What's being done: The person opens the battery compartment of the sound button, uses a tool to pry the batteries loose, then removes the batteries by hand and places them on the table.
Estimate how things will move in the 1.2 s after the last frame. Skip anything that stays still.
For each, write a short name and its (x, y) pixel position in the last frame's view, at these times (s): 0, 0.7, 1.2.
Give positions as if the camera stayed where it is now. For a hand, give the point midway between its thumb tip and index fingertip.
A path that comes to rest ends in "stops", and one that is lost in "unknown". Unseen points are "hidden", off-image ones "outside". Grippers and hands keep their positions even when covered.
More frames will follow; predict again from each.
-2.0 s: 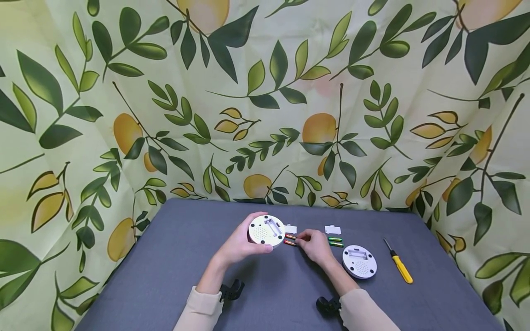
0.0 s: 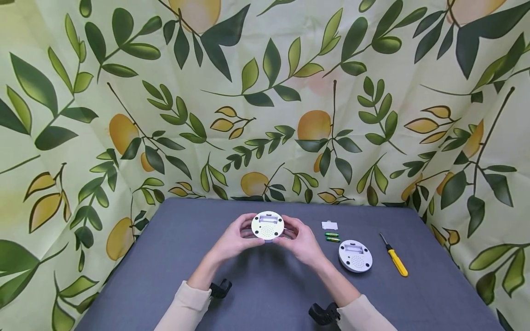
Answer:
white round sound button: (267, 225) (264, 243) (265, 247)
left hand: (263, 229) (259, 248) (259, 251)
right hand: (280, 230) (274, 246) (275, 250)

